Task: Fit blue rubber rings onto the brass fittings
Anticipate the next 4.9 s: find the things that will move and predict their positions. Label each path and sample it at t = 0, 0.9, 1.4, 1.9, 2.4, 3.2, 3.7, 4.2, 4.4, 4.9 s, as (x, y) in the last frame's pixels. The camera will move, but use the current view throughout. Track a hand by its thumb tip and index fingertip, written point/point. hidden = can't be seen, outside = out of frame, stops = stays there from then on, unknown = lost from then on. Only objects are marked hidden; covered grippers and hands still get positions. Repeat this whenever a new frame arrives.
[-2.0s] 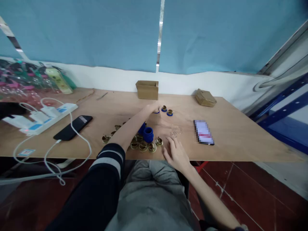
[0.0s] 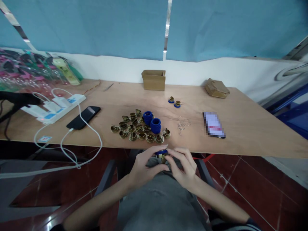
blue rubber ring: (162, 152) (162, 154) (163, 156) (160, 155) (158, 151) (159, 153) (159, 153) (151, 133) (152, 119) (156, 124)
brass fitting: (161, 157) (162, 159) (164, 161) (162, 153) (161, 147) (164, 152) (166, 149) (171, 143) (170, 144) (172, 142)
left hand: (168, 166)/(166, 148) (167, 168)/(169, 150) (164, 165)/(169, 151) (161, 161)/(165, 147) (157, 154)/(163, 142) (155, 153)/(157, 151) (155, 149)/(157, 149) (148, 130)/(149, 129) (153, 116)/(152, 115) (160, 124)/(162, 121)
right hand: (170, 156)/(167, 150) (169, 155)/(167, 153) (171, 157)/(167, 157) (168, 157)/(164, 158) (167, 159)/(162, 154) (166, 155)/(169, 159) (169, 150)/(173, 155) (174, 146)/(177, 151) stops

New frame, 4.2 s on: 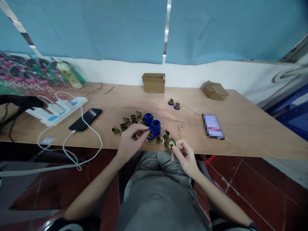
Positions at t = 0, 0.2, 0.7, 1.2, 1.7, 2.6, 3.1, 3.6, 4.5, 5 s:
blue rubber ring: (151, 135) (152, 121) (155, 126) (156, 121) stops
brass fitting: (170, 144) (170, 145) (172, 143) (169, 150) (166, 151) (163, 153) (163, 154) (164, 156) (154, 145) (141, 126)
left hand: (148, 131)/(149, 130) (152, 118)/(152, 117) (160, 125)/(162, 123) (165, 152)/(171, 144) (165, 155)/(170, 145) (164, 157)/(168, 146) (167, 160)/(169, 149) (167, 161)/(170, 152) (156, 148)/(156, 141) (144, 130)/(142, 119)
right hand: (173, 146)/(176, 152) (174, 146)/(176, 152) (174, 146)/(177, 151) (169, 159)/(168, 158) (165, 161)/(166, 158) (166, 161)/(165, 161) (167, 160)/(170, 167) (167, 163)/(174, 171) (186, 128)/(187, 131) (185, 131)/(184, 131)

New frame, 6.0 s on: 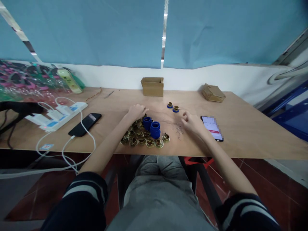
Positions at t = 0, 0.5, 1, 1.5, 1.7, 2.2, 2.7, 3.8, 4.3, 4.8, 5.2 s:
blue rubber ring: (176, 110) (174, 113) (169, 166) (161, 157) (164, 162) (164, 165) (162, 162) (163, 162) (165, 164) (163, 161) (162, 161)
brass fitting: (176, 108) (175, 109) (171, 164) (162, 159) (164, 167) (165, 174) (164, 170) (164, 170) (165, 170) (163, 158) (163, 157)
left hand: (148, 110)/(144, 111) (163, 169)/(165, 174) (168, 162)/(174, 166) (165, 161)/(167, 156) (169, 172)/(170, 164) (171, 189)/(172, 163) (170, 179)/(171, 159) (167, 176)/(169, 160) (167, 174)/(170, 160) (164, 168)/(167, 154) (162, 166)/(166, 153)
right hand: (183, 119)/(183, 117) (172, 110)/(173, 106) (174, 158)/(176, 164) (169, 171)/(163, 166) (172, 168)/(168, 158) (171, 168)/(168, 163) (170, 168)/(166, 161) (171, 167)/(169, 161) (172, 166)/(169, 166) (169, 165)/(166, 167) (168, 164)/(165, 165)

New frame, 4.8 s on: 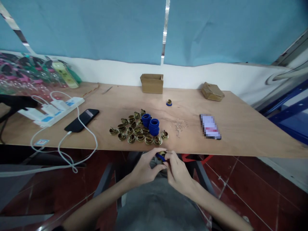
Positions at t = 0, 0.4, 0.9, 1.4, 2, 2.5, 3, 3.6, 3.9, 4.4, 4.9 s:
blue rubber ring: (162, 157) (160, 157) (160, 157) (159, 156) (161, 170) (158, 167) (147, 150) (146, 114) stops
brass fitting: (162, 155) (162, 154) (161, 154) (160, 153) (166, 164) (166, 166) (171, 156) (168, 157) (168, 156) (170, 156) (168, 158)
left hand: (163, 164)/(166, 151) (161, 162)/(165, 150) (161, 163)/(163, 150) (157, 158)/(159, 150) (160, 166)/(162, 169) (159, 163)/(159, 165) (146, 146)/(149, 145) (146, 112)/(148, 111) (148, 114)/(149, 112) (147, 113)/(148, 112) (158, 144)/(162, 137)
right hand: (168, 161)/(164, 163) (166, 161)/(163, 162) (165, 162)/(163, 163) (168, 164)/(162, 162) (170, 163)/(171, 167) (170, 169)/(173, 169) (173, 159)/(179, 162) (169, 159)/(176, 162) (169, 159)/(176, 162) (170, 159)/(177, 162) (167, 164)/(177, 165)

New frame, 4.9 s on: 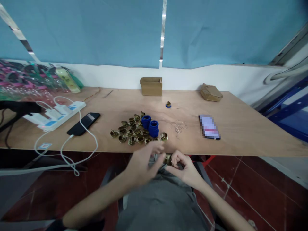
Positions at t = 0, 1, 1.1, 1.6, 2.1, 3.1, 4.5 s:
brass fitting: (168, 159) (161, 165) (161, 165) (163, 164) (154, 155) (141, 124) (149, 113)
left hand: (157, 145)/(160, 139) (166, 172)/(168, 162) (166, 173)/(168, 161) (166, 172)/(168, 160) (157, 161)/(158, 151) (143, 127)/(141, 122) (163, 148)/(164, 150)
right hand: (166, 165)/(176, 165) (166, 170)/(170, 175) (166, 170)/(170, 176) (165, 170)/(173, 175) (176, 152)/(176, 154) (185, 136)/(183, 136) (167, 103)/(168, 101)

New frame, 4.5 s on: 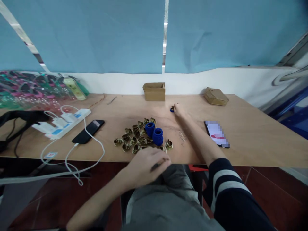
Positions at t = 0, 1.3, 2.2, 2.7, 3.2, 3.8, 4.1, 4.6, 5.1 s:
blue rubber ring: (172, 110) (164, 170) (167, 176) (167, 176) (166, 177) (166, 174) (168, 177) stops
brass fitting: (173, 107) (165, 176) (168, 181) (168, 183) (167, 185) (167, 182) (168, 184) (167, 183) (166, 175)
left hand: (168, 160)/(169, 161) (167, 178)/(167, 163) (169, 184)/(171, 168) (171, 186)/(172, 170) (171, 186)/(172, 170) (169, 183)/(172, 168) stops
right hand: (170, 109)/(171, 106) (174, 181)/(170, 170) (174, 176)/(172, 171) (174, 176)/(172, 171) (175, 177)/(172, 172) (174, 174)/(173, 170) (175, 174)/(175, 172) (175, 174)/(173, 174) (174, 176)/(173, 178)

